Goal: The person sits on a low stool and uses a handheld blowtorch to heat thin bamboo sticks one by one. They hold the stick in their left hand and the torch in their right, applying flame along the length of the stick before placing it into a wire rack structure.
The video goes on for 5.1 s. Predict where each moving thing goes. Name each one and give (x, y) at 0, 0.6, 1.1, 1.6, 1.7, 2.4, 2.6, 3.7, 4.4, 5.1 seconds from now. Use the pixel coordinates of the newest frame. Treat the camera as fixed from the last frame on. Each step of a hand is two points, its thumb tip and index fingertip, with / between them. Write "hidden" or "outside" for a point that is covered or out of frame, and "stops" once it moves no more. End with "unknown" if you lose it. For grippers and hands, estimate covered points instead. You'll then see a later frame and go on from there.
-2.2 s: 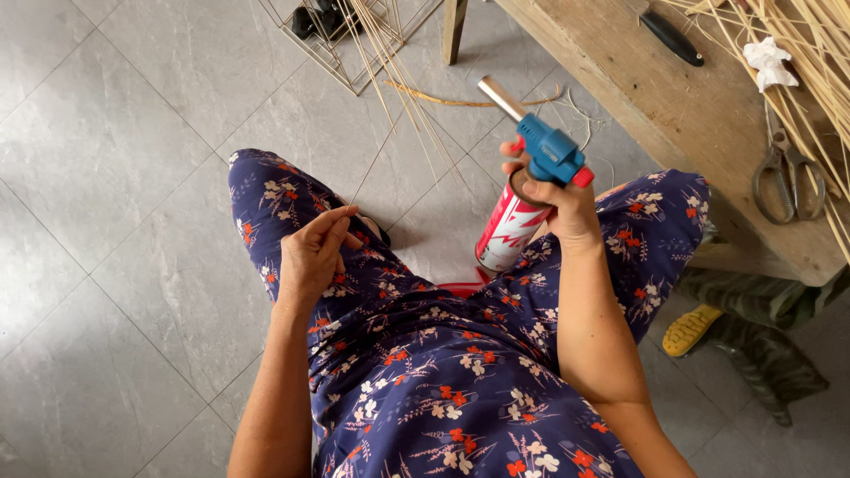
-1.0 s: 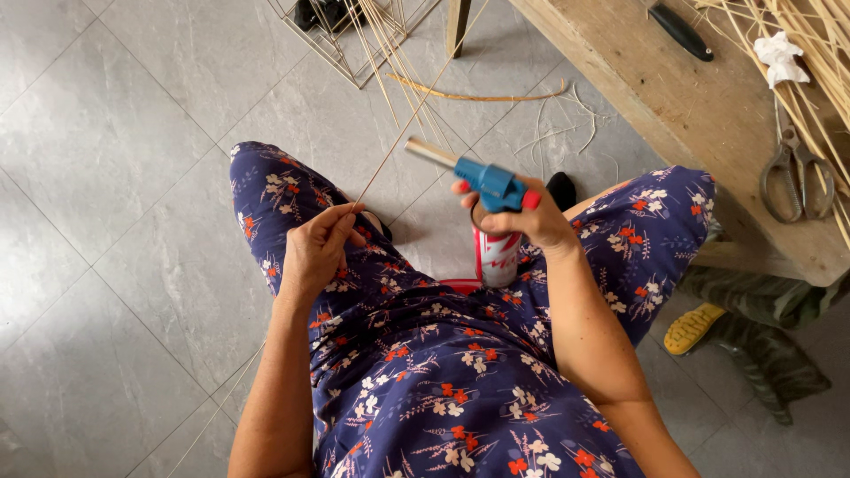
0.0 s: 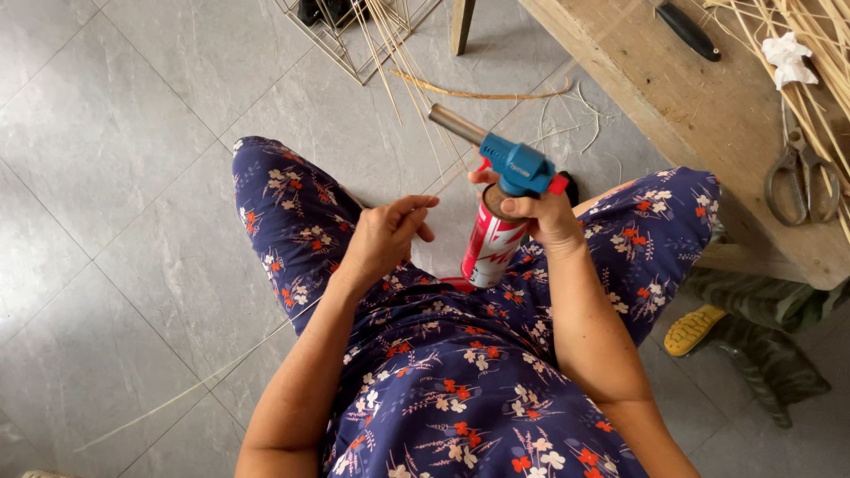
blue blowtorch with red and white gas canister: (507, 199) (494, 204) (511, 187) (500, 198) (504, 199) (499, 207) (481, 225) (561, 176) (565, 157) (563, 143)
thin bamboo stick: (401, 223) (348, 200) (355, 198) (365, 217) (376, 233) (335, 208) (346, 206) (317, 223) (281, 102) outside
left hand: (419, 212)/(431, 200) (346, 212)/(352, 200) (352, 208)/(357, 198) (380, 210)/(385, 197) (401, 215)/(408, 202) (330, 219)/(339, 212) (343, 216)/(350, 208) (300, 247)/(317, 240) outside outside
right hand: (506, 205)/(487, 152) (494, 214)/(474, 167) (504, 189)/(496, 145) (496, 207)/(477, 157) (501, 204)/(485, 152) (499, 215)/(480, 167) (483, 234)/(458, 191) (561, 182)/(549, 124) (571, 163)/(563, 111) (559, 150)/(558, 104)

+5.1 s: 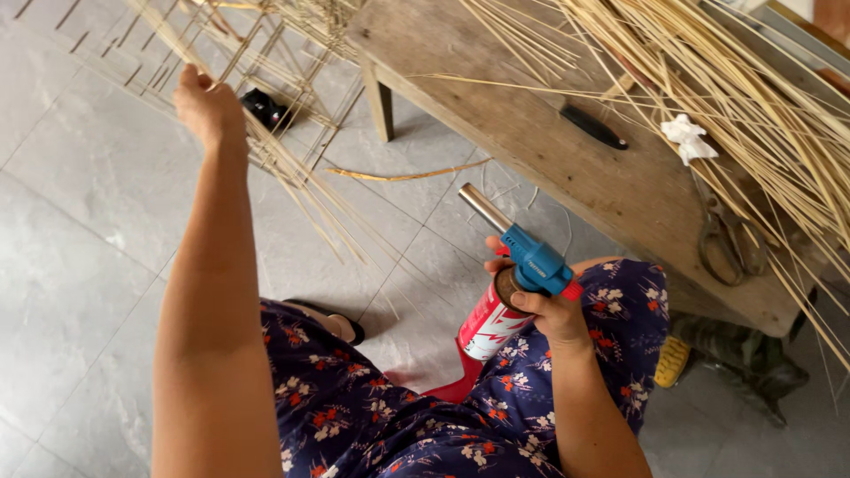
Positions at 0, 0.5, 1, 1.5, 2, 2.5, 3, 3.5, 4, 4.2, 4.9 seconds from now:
blue blowtorch with red and white gas canister: (519, 285) (534, 284) (572, 272) (573, 274) (558, 276) (552, 280) (546, 281) (526, 291) (462, 344) (443, 354) (469, 321)
thin bamboo stick: (598, 96) (598, 96) (602, 95) (572, 85) (440, 49) (383, 39) (77, 67) (262, 352) (323, 304) (327, 314) (334, 319)
left hand: (208, 85)/(200, 72) (360, 73)/(364, 56) (497, 88)/(501, 81) (491, 74)/(490, 72) (410, 49)/(409, 48) (318, 21)/(321, 31) outside (244, 375)/(252, 362) (305, 349)/(311, 337) (309, 351)/(315, 340) (313, 359)/(317, 346)
right hand: (517, 298)/(506, 242) (534, 297)/(525, 242) (572, 289)/(579, 241) (575, 286)/(571, 229) (561, 284)/(555, 228) (552, 285)/(548, 230) (546, 285)/(541, 229) (525, 294)/(515, 240) (460, 358)/(433, 316) (443, 373)/(414, 334) (465, 333)/(445, 287)

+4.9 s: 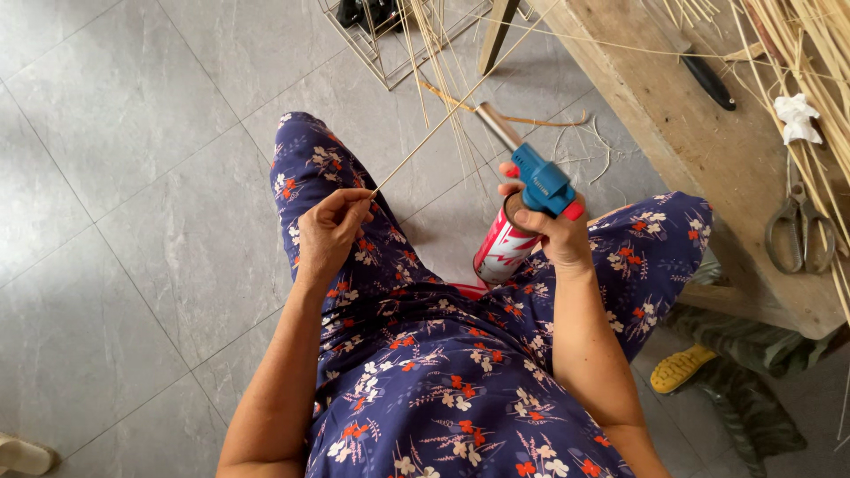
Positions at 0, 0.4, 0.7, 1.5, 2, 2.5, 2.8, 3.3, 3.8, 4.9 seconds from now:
blue blowtorch with red and white gas canister: (526, 210) (532, 203) (529, 207) (525, 204) (522, 205) (491, 238) (513, 232) (547, 200) (489, 239) (485, 208)
thin bamboo stick: (405, 162) (411, 163) (402, 163) (455, 187) (437, 181) (437, 158) (413, 153) (364, 172) (371, 184) (418, 208)
left hand: (365, 201)/(371, 193) (364, 205)/(372, 194) (356, 203)/(371, 191) (370, 246)/(383, 237) (366, 221)/(376, 223) (358, 200)/(367, 198) (341, 198)/(352, 199) (294, 235)/(305, 236) (313, 234)/(326, 238) (347, 264)/(346, 241)
right hand: (519, 216)/(515, 173) (528, 203)/(525, 160) (523, 211)/(519, 165) (521, 210)/(521, 151) (518, 211)/(515, 151) (492, 259)/(466, 215) (509, 245)/(491, 200) (544, 199)/(545, 154) (489, 255)/(463, 216) (486, 218)/(469, 166)

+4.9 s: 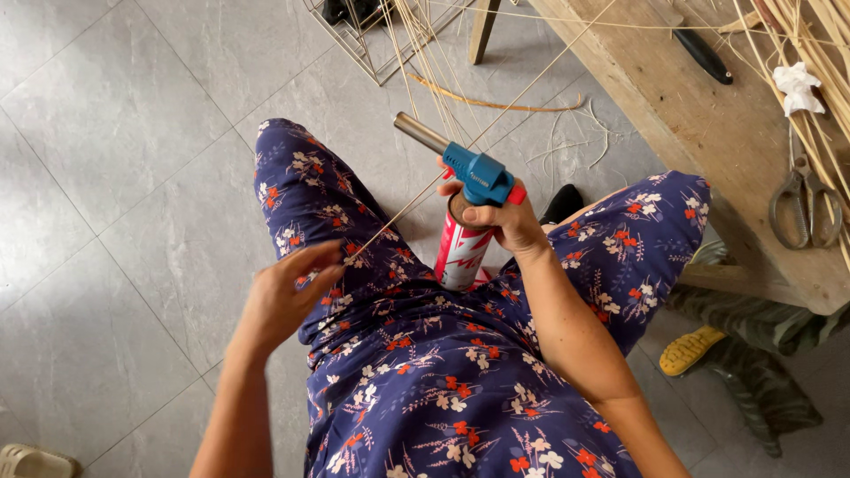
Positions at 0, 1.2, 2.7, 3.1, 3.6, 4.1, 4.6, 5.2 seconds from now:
blue blowtorch with red and white gas canister: (470, 206) (528, 199) (515, 207) (531, 189) (526, 190) (517, 201) (512, 184) (522, 187)
thin bamboo stick: (405, 210) (376, 176) (372, 176) (372, 181) (368, 185) (366, 191) (378, 238) (351, 259)
left hand: (336, 271)/(335, 248) (343, 224)/(349, 212) (316, 240)/(317, 225) (314, 249)/(314, 233) (311, 252)/(313, 235) (308, 257)/(309, 241) (302, 299)/(309, 284) (295, 298)/(303, 284)
right hand: (471, 216)/(452, 165) (524, 201)/(520, 155) (516, 212)/(504, 170) (525, 190)/(521, 150) (520, 189)/(515, 151) (514, 205)/(501, 166) (514, 189)/(498, 141) (522, 195)/(507, 140)

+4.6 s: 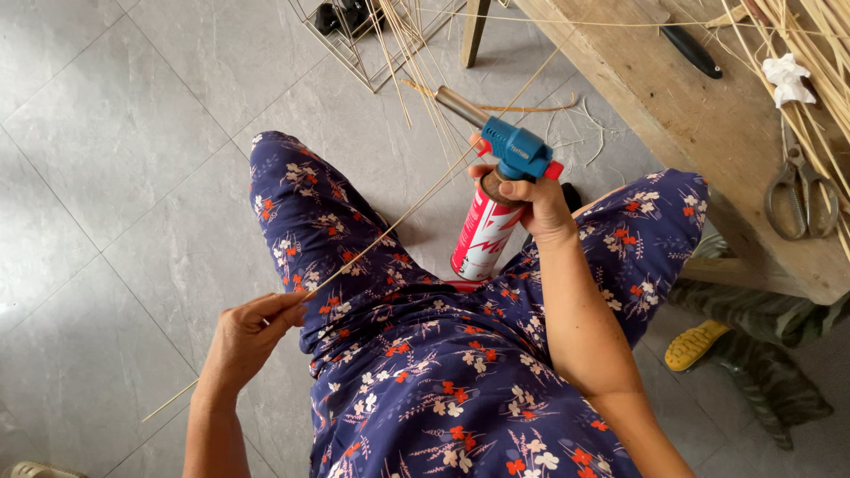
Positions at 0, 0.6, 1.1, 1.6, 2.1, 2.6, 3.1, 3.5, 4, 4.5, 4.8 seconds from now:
blue blowtorch with red and white gas canister: (503, 183) (514, 185) (495, 206) (490, 226) (531, 186) (525, 195) (532, 195) (546, 182) (512, 214) (522, 198) (543, 184)
thin bamboo stick: (375, 243) (350, 265) (385, 245) (345, 204) (357, 209) (357, 212) (353, 215) (350, 215) (343, 211) (348, 213) (353, 213)
left hand: (302, 307)/(308, 292) (296, 306)/(303, 292) (406, 224)/(413, 217) (340, 209)/(347, 203) (347, 223)/(354, 216) (348, 224)/(354, 217) (348, 224)/(352, 216) (348, 225)/(349, 213) (342, 220)/(344, 209) (346, 222)/(347, 211) (349, 224)/(349, 211)
right hand: (505, 188)/(487, 141) (513, 194)/(497, 140) (497, 213)/(479, 158) (492, 242)/(466, 197) (529, 185)/(526, 138) (522, 199)/(514, 153) (528, 202)/(520, 154) (543, 183)/(542, 134) (511, 224)/(492, 179) (516, 200)/(509, 154) (536, 184)/(540, 137)

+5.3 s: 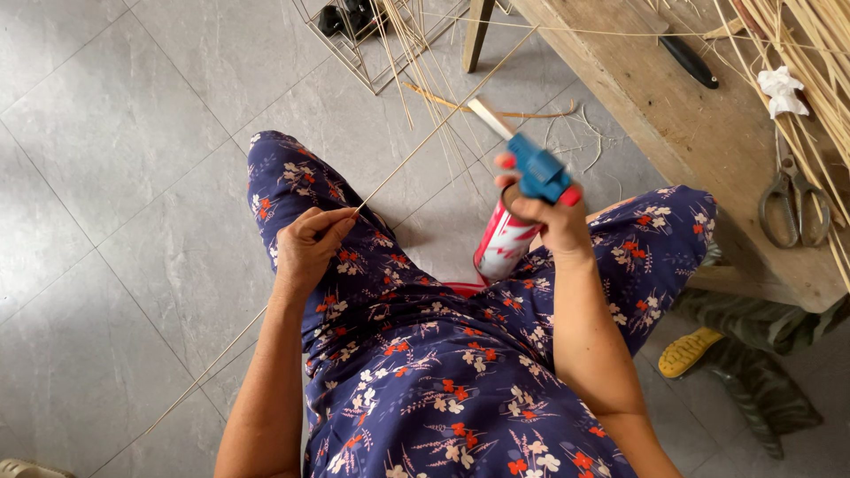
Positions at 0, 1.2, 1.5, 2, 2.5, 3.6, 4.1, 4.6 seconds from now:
blue blowtorch with red and white gas canister: (523, 200) (512, 221) (512, 216) (564, 188) (523, 209) (581, 162) (582, 161) (595, 162)
thin bamboo stick: (355, 211) (369, 179) (395, 204) (447, 198) (408, 165) (319, 37) hidden hidden
thin bamboo stick: (632, 35) (632, 35) (632, 35) (632, 35) (632, 35) (632, 35) (632, 35) (665, 8)
left hand: (352, 220)/(353, 207) (364, 192)/(369, 181) (408, 191)/(410, 186) (388, 224)/(393, 213) (360, 208)/(367, 194) outside outside (537, 17)/(531, 18)
right hand: (519, 203)/(515, 161) (508, 226)/(494, 184) (511, 228)/(495, 173) (566, 189)/(565, 135) (523, 215)/(510, 166) (583, 163)/(584, 125) (575, 160)/(592, 127) (592, 155)/(608, 128)

